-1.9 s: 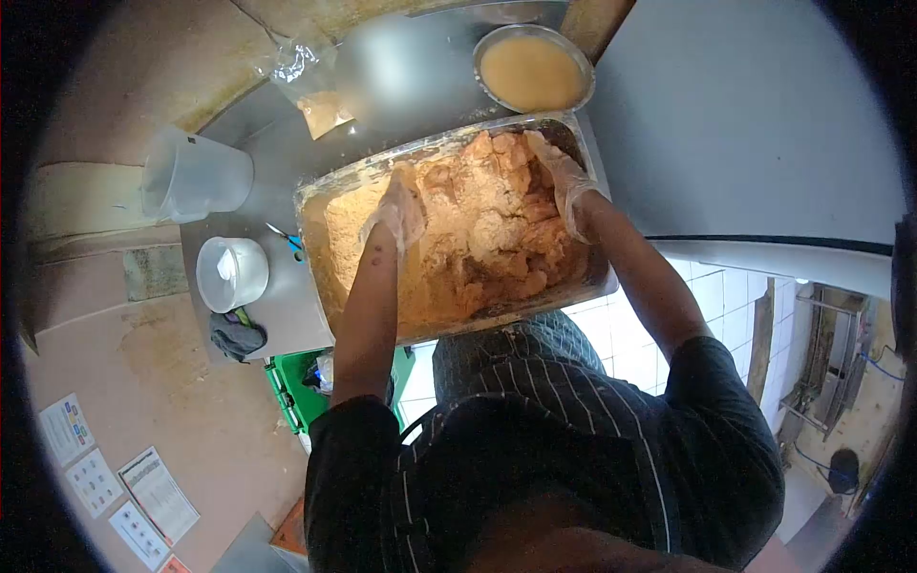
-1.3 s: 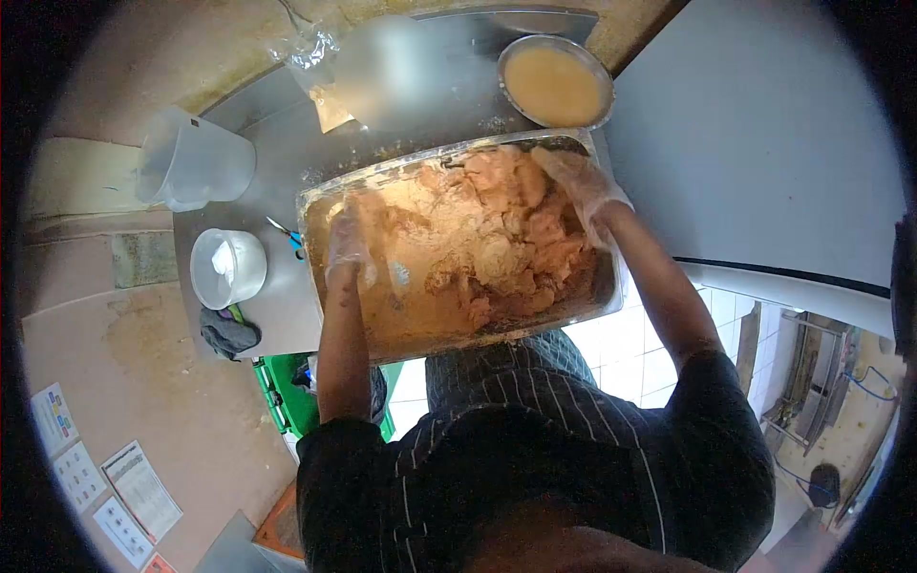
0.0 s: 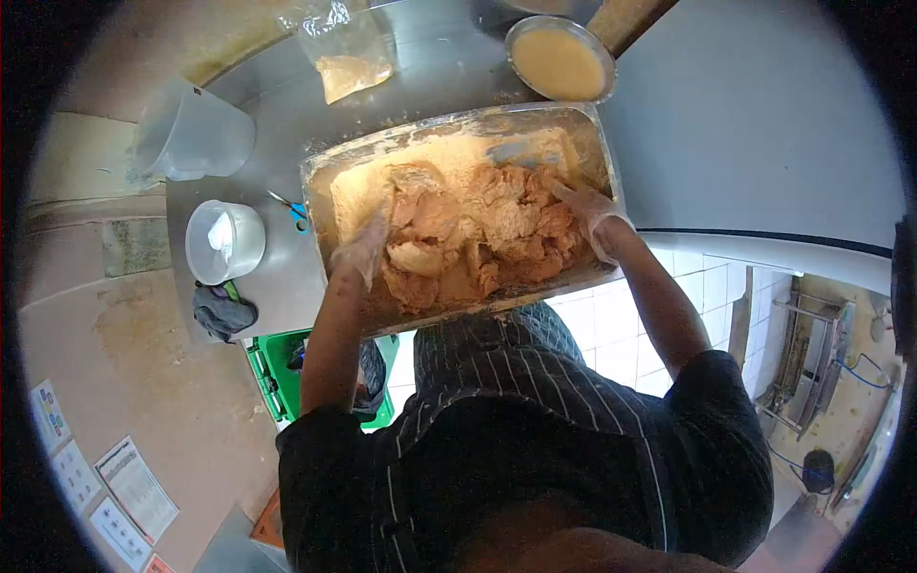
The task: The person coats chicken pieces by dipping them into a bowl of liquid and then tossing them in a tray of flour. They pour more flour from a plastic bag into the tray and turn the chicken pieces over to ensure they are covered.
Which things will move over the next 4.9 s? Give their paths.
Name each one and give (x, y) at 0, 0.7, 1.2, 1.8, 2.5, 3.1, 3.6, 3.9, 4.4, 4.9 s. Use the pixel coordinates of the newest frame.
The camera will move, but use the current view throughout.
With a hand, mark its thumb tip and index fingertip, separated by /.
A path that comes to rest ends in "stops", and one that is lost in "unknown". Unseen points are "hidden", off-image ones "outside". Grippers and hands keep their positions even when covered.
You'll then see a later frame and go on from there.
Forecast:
clear plastic flour bag: (345, 50) (345, 50) (345, 50) (345, 50) (351, 42) outside (532, 98) (555, 97) (595, 87) (594, 86)
pile of floured chicken pieces: (480, 233) (470, 222) (480, 214) (482, 215) (492, 238) stops
left hand: (390, 225)/(386, 219) (343, 214)/(353, 209) (377, 198)/(377, 188) (414, 203)/(407, 173) outside outside (445, 25)/(424, 21) (445, 101)/(440, 75) (465, 103)/(448, 71) (420, 113)/(444, 75)
right hand: (558, 211)/(550, 182) (550, 165)/(550, 146) (536, 128)/(539, 125) (588, 160)/(575, 148) (604, 170)/(585, 152) (537, 115)/(519, 93) (602, 130)/(594, 91) (659, 68)/(633, 54) (720, 55)/(690, 28) (718, 45)/(690, 32)

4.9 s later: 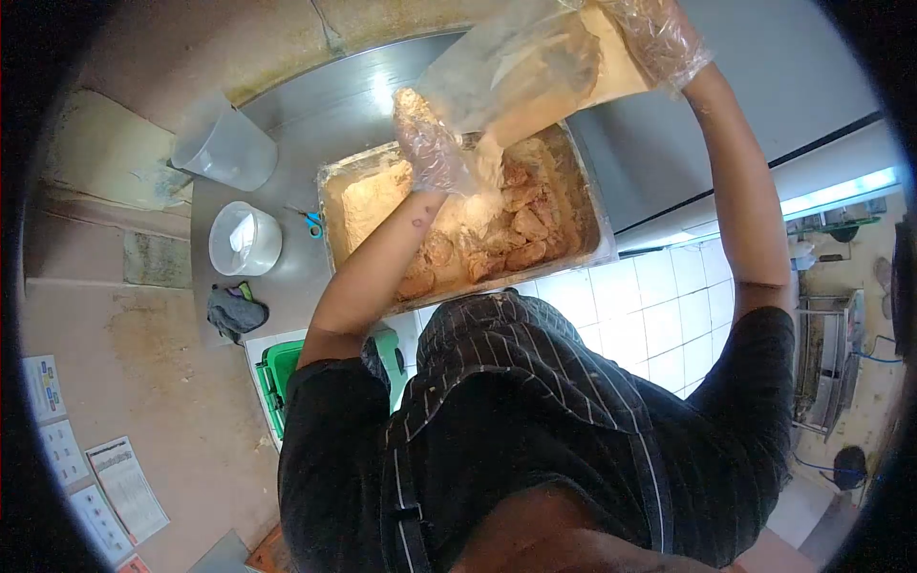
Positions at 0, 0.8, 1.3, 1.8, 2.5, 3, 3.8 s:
clear plastic flour bag: (527, 69) (527, 72) (510, 91) (505, 101) (375, 197) (296, 386) (331, 371)
left hand: (411, 109)/(428, 84) (400, 118)/(430, 94) (429, 141)/(413, 120) (432, 152)/(408, 135) (292, 265)/(288, 240) (268, 413)/(273, 417) (360, 402)/(357, 405)
right hand: (583, 5)/(570, 8) (559, 12)/outside (535, 30)/(562, 28) (553, 84)/(498, 33) (587, 50)/(544, 82) (558, 89)/(517, 110) (580, 140)/(530, 153)

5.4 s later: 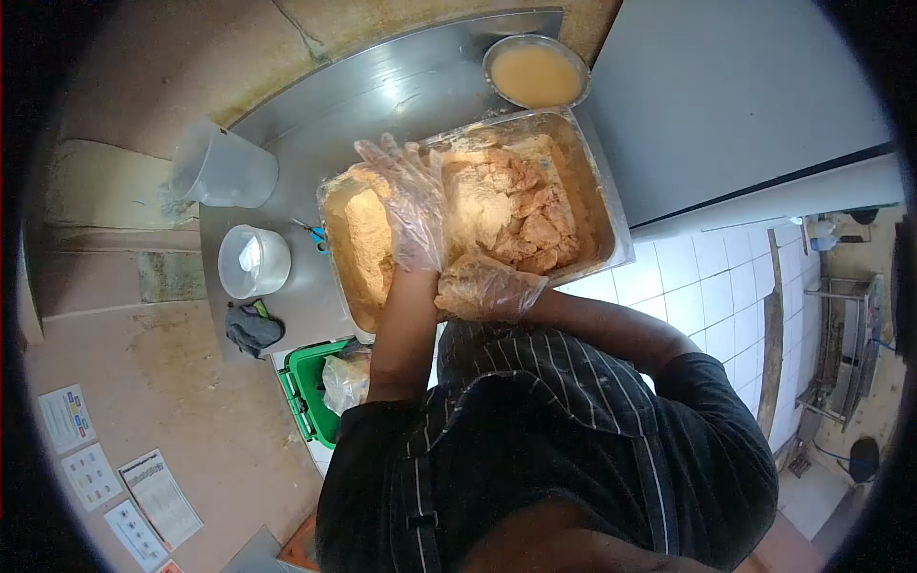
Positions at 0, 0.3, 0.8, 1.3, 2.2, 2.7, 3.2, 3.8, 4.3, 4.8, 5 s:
pile of floured chicken pieces: (502, 215) (502, 215) (477, 232) (468, 229) (470, 225) (479, 250) (467, 230) (482, 234) (463, 225) (464, 232) (468, 235)
left hand: (421, 175)/(407, 141) (385, 191)/(375, 161) (378, 226)/(381, 225) (431, 197)/(441, 197) (394, 179)/(410, 176) (391, 247)/(397, 243) (402, 214)/(411, 205) (421, 226)/(435, 232) (374, 220)/(383, 210) (386, 176)/(395, 176) (404, 161)/(417, 163)
right hand: (450, 303)/(450, 291) (445, 251)/(446, 234) (546, 209)/(556, 188) (495, 190)/(483, 199) (486, 169)/(473, 164) (559, 201)/(547, 176) (494, 178)/(494, 196) (529, 246)/(525, 224) (494, 241)/(495, 207) (473, 154)/(466, 152) (452, 149)/(459, 159)

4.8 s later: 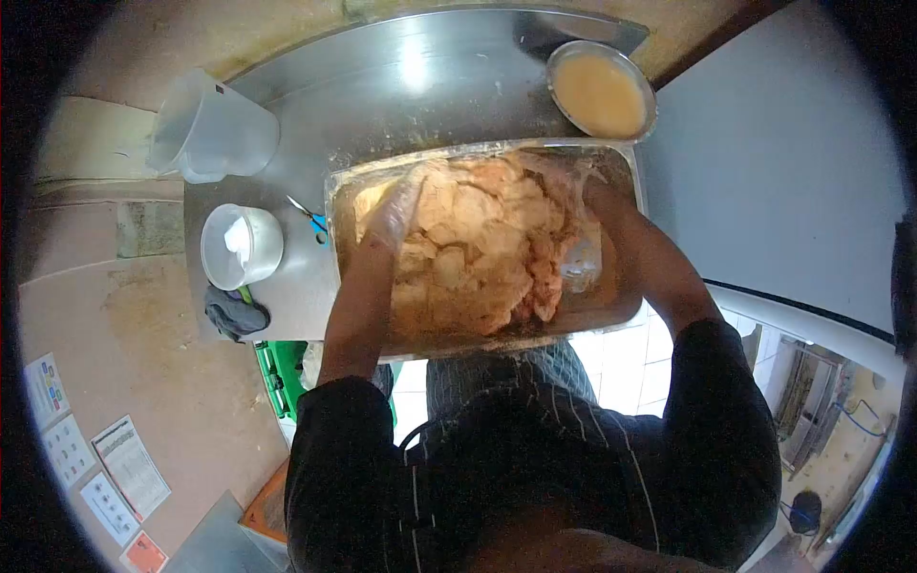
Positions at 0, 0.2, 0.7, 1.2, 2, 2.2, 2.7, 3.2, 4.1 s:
pile of floured chicken pieces: (480, 241) (483, 243) (488, 253) (480, 242) (481, 257) (487, 263) (484, 248) (483, 259) (487, 246)
left hand: (410, 173)/(418, 171) (435, 162)/(447, 162) (398, 239)/(410, 223) (408, 198)/(408, 179) (456, 229)/(477, 196) (376, 227)/(382, 207) (440, 211)/(449, 199) (405, 244)/(408, 235) (424, 265)/(432, 280)
right hand: (521, 178)/(508, 164) (497, 164)/(498, 172) (585, 250)/(571, 217) (576, 199)/(575, 173) (544, 227)/(520, 213) (586, 214)/(580, 197) (553, 214)/(529, 221) (561, 254)/(554, 251) (551, 287)/(549, 279)

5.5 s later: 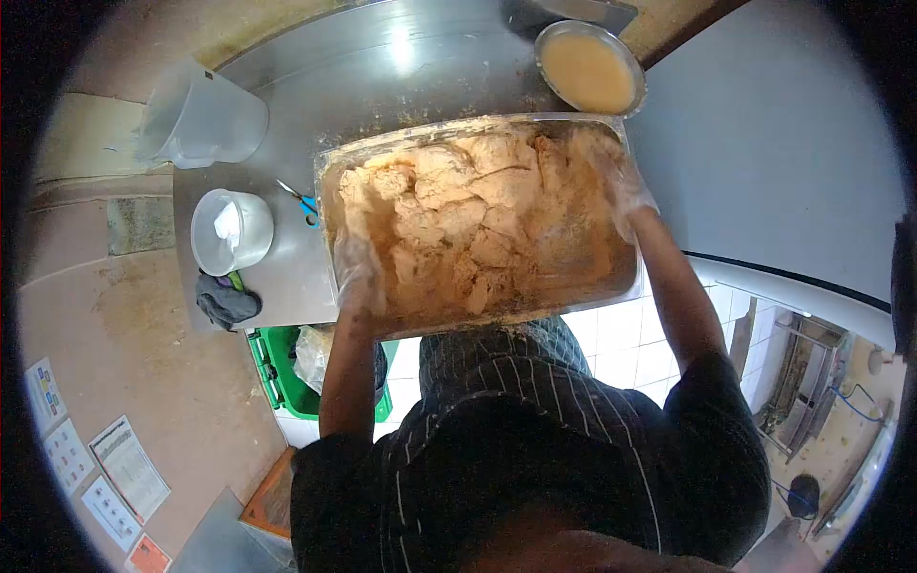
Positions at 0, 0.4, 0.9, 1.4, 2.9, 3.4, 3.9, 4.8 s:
pile of floured chicken pieces: (461, 215) (478, 214) (470, 223) (477, 215) (476, 230) (471, 232) (459, 228) (477, 219)
left hand: (357, 232)/(354, 220) (413, 177)/(411, 169) (353, 185)/(355, 174) unknown
right hand: (573, 149)/(570, 142) (512, 143)/(512, 141) (546, 174)/(541, 158) (480, 150)/(474, 148) (571, 237)/(581, 202) (498, 213)/(484, 224) (517, 272)/(504, 234) (516, 252)/(513, 232)

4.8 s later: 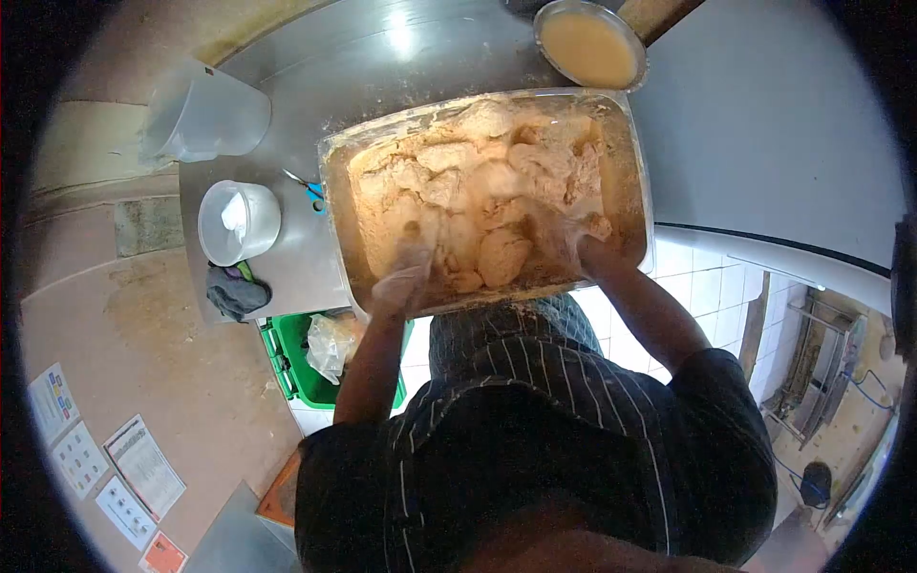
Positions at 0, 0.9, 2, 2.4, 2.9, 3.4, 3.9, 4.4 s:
left hand: (398, 255)/(412, 236) (386, 207)/(379, 206) (447, 141)/(458, 114) (371, 133)/(375, 124) (388, 137)/(405, 128) (425, 180)/(423, 176) (362, 220)/(372, 215) (432, 242)/(430, 226)
right hand: (524, 228)/(520, 209) (558, 168)/(561, 141) (497, 129)/(485, 122) (565, 132)/(560, 135) (523, 124)/(514, 126) (514, 171)/(518, 173) (589, 195)/(587, 179) (541, 223)/(537, 213)

